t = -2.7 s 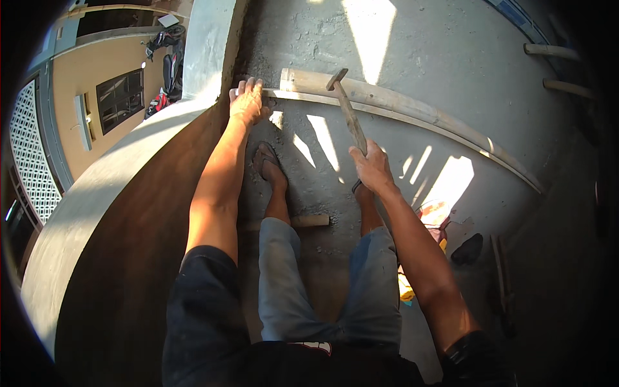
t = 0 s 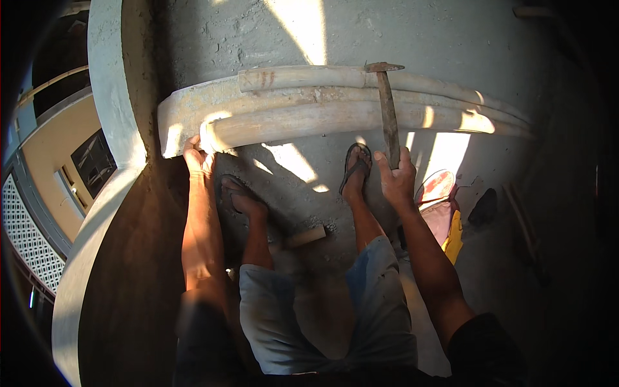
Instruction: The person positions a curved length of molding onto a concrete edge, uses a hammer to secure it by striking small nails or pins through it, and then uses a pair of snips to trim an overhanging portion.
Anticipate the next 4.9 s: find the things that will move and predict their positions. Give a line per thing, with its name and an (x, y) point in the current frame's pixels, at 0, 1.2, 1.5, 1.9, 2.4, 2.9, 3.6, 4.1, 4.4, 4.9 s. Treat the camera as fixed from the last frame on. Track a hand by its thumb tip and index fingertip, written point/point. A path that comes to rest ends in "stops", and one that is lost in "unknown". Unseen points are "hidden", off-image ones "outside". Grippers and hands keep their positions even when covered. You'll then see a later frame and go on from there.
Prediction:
wooden-handled hammer: (388, 109) (369, 138) (374, 139) (384, 143) (361, 92) (361, 77) (384, 45) (445, 59) (433, 20) (470, 21)
long wooden plank with attached bamboo poles: (353, 104) (337, 110) (352, 112) (359, 112) (345, 110) (332, 115) (339, 99) (337, 101) (338, 101) (343, 113)
left hand: (216, 138)/(218, 137) (249, 141)/(222, 123) (265, 115)/(261, 83) (258, 103)/(258, 88) (262, 111)/(263, 101) (264, 108)/(265, 102) (265, 98)/(268, 88) (257, 94)/(258, 88) (254, 102)/(258, 91) (255, 101)/(257, 91)
right hand: (381, 153)/(390, 152) (367, 176)/(378, 172) (377, 175)/(385, 171) (388, 175)/(395, 166) (399, 108)/(399, 91) (401, 88)/(404, 77) (423, 74)/(427, 67) (428, 88)/(432, 81) (437, 55)/(449, 56) (426, 54)/(442, 58)

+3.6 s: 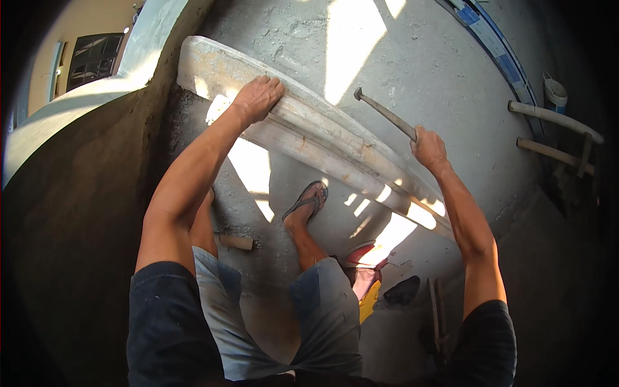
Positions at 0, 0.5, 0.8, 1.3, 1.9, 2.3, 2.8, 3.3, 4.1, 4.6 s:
wooden-handled hammer: (389, 116) (433, 151) (443, 117) (473, 132) (399, 135) (416, 138) (375, 225) (387, 300) (368, 226) (350, 214)
long wooden plank with attached bamboo poles: (327, 140) (324, 141) (325, 141) (324, 153) (333, 149) (325, 148) (332, 148) (327, 154) (341, 162) (337, 158)
left hand: (267, 104)/(275, 97) (263, 97)/(267, 92) (255, 102)/(265, 94) (258, 101)/(266, 94) (270, 97)/(274, 92) (262, 104)/(268, 95) (258, 106)/(267, 96) (261, 101)/(270, 87) (249, 111)/(260, 93) (249, 113)/(254, 100)
right hand: (406, 154)/(413, 150) (407, 167)/(413, 163) (429, 145)/(439, 151) (423, 140)/(433, 149) (421, 155)/(427, 161) (411, 177)/(419, 179) (353, 250)/(358, 248) (352, 290)/(347, 301) (340, 223)/(334, 234) (333, 214)/(321, 218)

